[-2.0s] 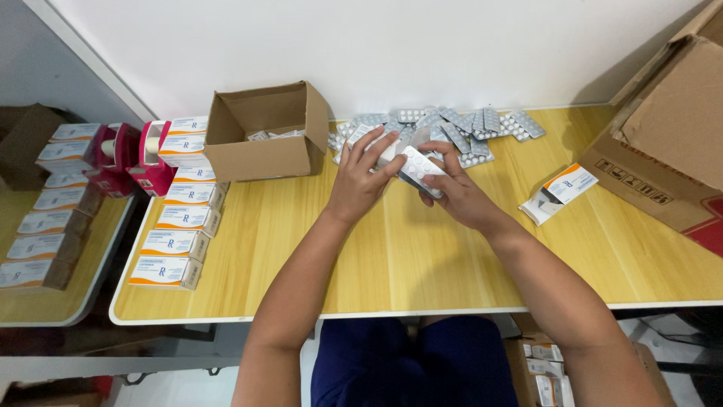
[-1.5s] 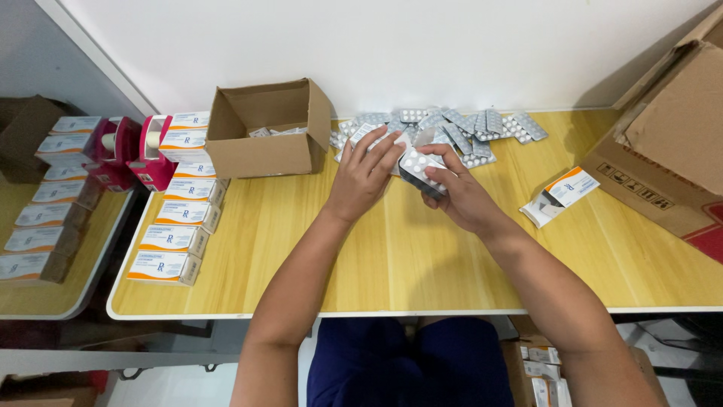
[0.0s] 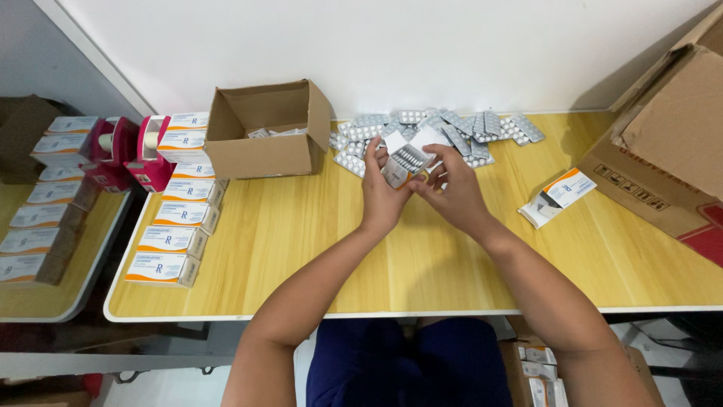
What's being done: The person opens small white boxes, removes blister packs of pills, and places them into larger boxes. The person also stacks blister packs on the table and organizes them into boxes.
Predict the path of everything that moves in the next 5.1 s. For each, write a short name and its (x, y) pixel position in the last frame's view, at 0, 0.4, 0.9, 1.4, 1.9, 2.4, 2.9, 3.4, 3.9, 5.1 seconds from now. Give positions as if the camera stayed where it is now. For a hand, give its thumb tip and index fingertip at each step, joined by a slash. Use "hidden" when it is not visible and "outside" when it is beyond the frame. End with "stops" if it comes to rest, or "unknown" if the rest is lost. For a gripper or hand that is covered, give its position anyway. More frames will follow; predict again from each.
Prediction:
white and orange medicine box: (400, 168) (418, 180) (417, 172) (412, 175) (416, 179) (415, 175) (320, 153) (186, 175) (180, 163) (180, 163)
left hand: (420, 176)/(381, 136) (420, 182)/(407, 143) (411, 179)/(395, 142) (408, 182)/(409, 157) (412, 187)/(403, 154) (413, 184)/(400, 157) (316, 173)/(313, 127) (169, 178)/(182, 160) (219, 149)/(229, 135) (440, 206)/(448, 154)
right hand: (412, 181)/(425, 150) (429, 170)/(438, 144) (425, 177)/(434, 143) (429, 166)/(429, 157) (428, 165)/(427, 155) (421, 180)/(427, 171) (409, 175)/(405, 163) (397, 198)/(392, 181) (424, 182)/(425, 170) (446, 202)/(439, 153)

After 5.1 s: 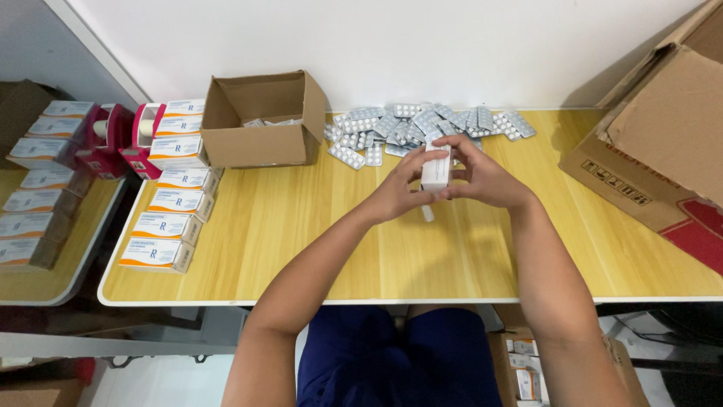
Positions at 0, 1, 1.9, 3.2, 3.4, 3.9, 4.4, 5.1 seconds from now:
folded white paper leaflet: (436, 165) (407, 136) (410, 146) (407, 154) (427, 145) hidden hidden hidden
bunch of silver blister packs: hidden hidden hidden hidden hidden hidden (417, 166) (372, 149)
left hand: (436, 199)/(445, 148) (404, 144)/(400, 131) (405, 147)/(405, 141) (416, 167)/(395, 155) (424, 157)/(399, 138) (391, 158)/(374, 126) (421, 177)/(402, 160) (382, 146)/(390, 146)
right hand: (442, 195)/(437, 146) (422, 172)/(431, 135) (427, 168)/(433, 164) (425, 165)/(446, 164) (452, 152)/(453, 145) (526, 184)/(547, 153) (429, 177)/(432, 171) (439, 160)/(453, 149)

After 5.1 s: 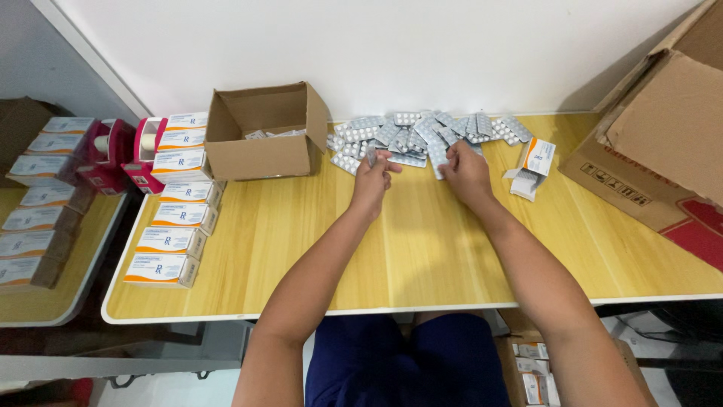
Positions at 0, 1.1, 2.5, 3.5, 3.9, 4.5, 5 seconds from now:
bunch of silver blister packs: (372, 158) (380, 163) (386, 169) (378, 167) (373, 163) (365, 157) (377, 162)
left hand: (382, 155)/(389, 155) (391, 159)/(396, 163) (393, 158)/(395, 165) (391, 164)/(388, 155) (388, 157)/(385, 160) (381, 155)/(377, 152) (396, 152)/(392, 154)
right hand: (438, 167)/(451, 156) (454, 176)/(462, 164) (435, 163)/(444, 150) (410, 172)/(413, 163) (441, 149)/(442, 142) (447, 158)/(454, 146) (400, 179)/(402, 173)

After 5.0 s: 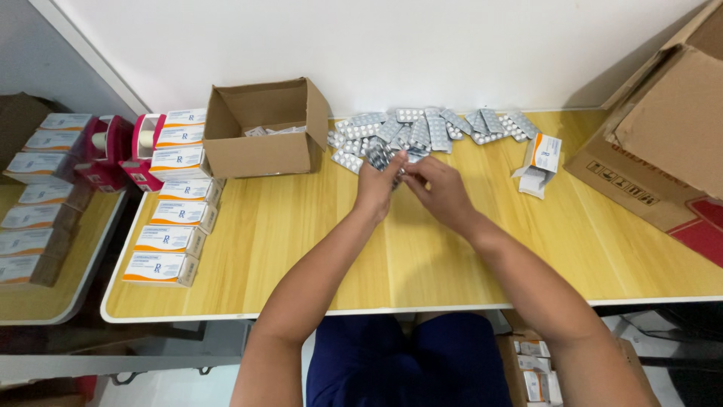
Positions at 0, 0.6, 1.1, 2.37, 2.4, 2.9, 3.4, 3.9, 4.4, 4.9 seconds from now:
bunch of silver blister packs: (383, 162) (369, 160) (381, 159) (390, 170) (391, 170) (395, 178) (407, 186) (368, 160) (374, 163) (393, 168)
left hand: (403, 151)/(398, 153) (382, 147)/(380, 150) (401, 146)/(399, 149) (400, 158)/(397, 152) (402, 159)/(398, 155) (401, 163)/(407, 164) (416, 168)/(426, 170) (383, 149)/(378, 145) (392, 153)/(386, 148) (410, 166)/(401, 155)
right hand: (407, 179)/(408, 173) (429, 146)/(430, 136) (446, 135)/(445, 136) (414, 167)/(412, 165) (413, 167)/(412, 165) (418, 162)/(417, 162) (425, 163)/(423, 159) (415, 169)/(416, 145) (427, 147)/(429, 148) (416, 154)/(405, 143)

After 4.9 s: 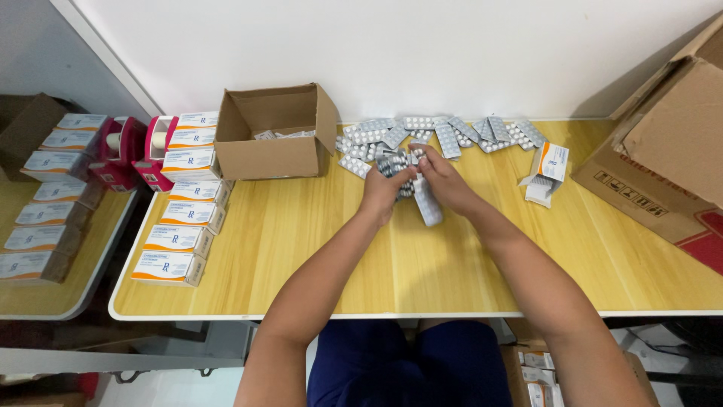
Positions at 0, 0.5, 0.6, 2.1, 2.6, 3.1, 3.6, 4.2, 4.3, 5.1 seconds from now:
bunch of silver blister packs: (398, 171) (378, 161) (380, 163) (414, 178) (414, 176) (413, 175) (422, 176) (417, 176) (415, 176) (392, 168)
left hand: (414, 169)/(406, 158) (393, 157)/(382, 150) (396, 158)/(385, 151) (433, 184)/(423, 161) (437, 193)/(418, 162) (417, 190)/(404, 159) (425, 214)/(407, 143) (428, 190)/(420, 153) (428, 180)/(424, 154) (403, 153)/(402, 153)
right hand: (421, 157)/(410, 146) (423, 223)/(421, 203) (426, 217)/(421, 193) (432, 154)/(413, 147) (429, 152)/(402, 150) (396, 186)/(400, 158) (404, 187)/(406, 167) (404, 190)/(404, 169) (403, 194)/(405, 166) (416, 175)/(413, 167)

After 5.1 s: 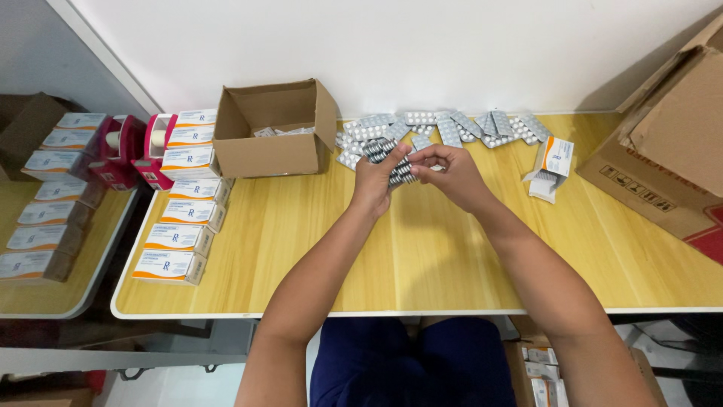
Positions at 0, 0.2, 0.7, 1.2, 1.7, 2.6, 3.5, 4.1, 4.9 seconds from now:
right hand: (415, 169)/(412, 161) (415, 167)/(412, 161) (418, 166)/(415, 156) (412, 173)/(413, 156) (410, 174)/(414, 153) (405, 180)/(411, 154) (406, 183)/(407, 153) (399, 185)/(406, 152) (399, 183)/(406, 152)

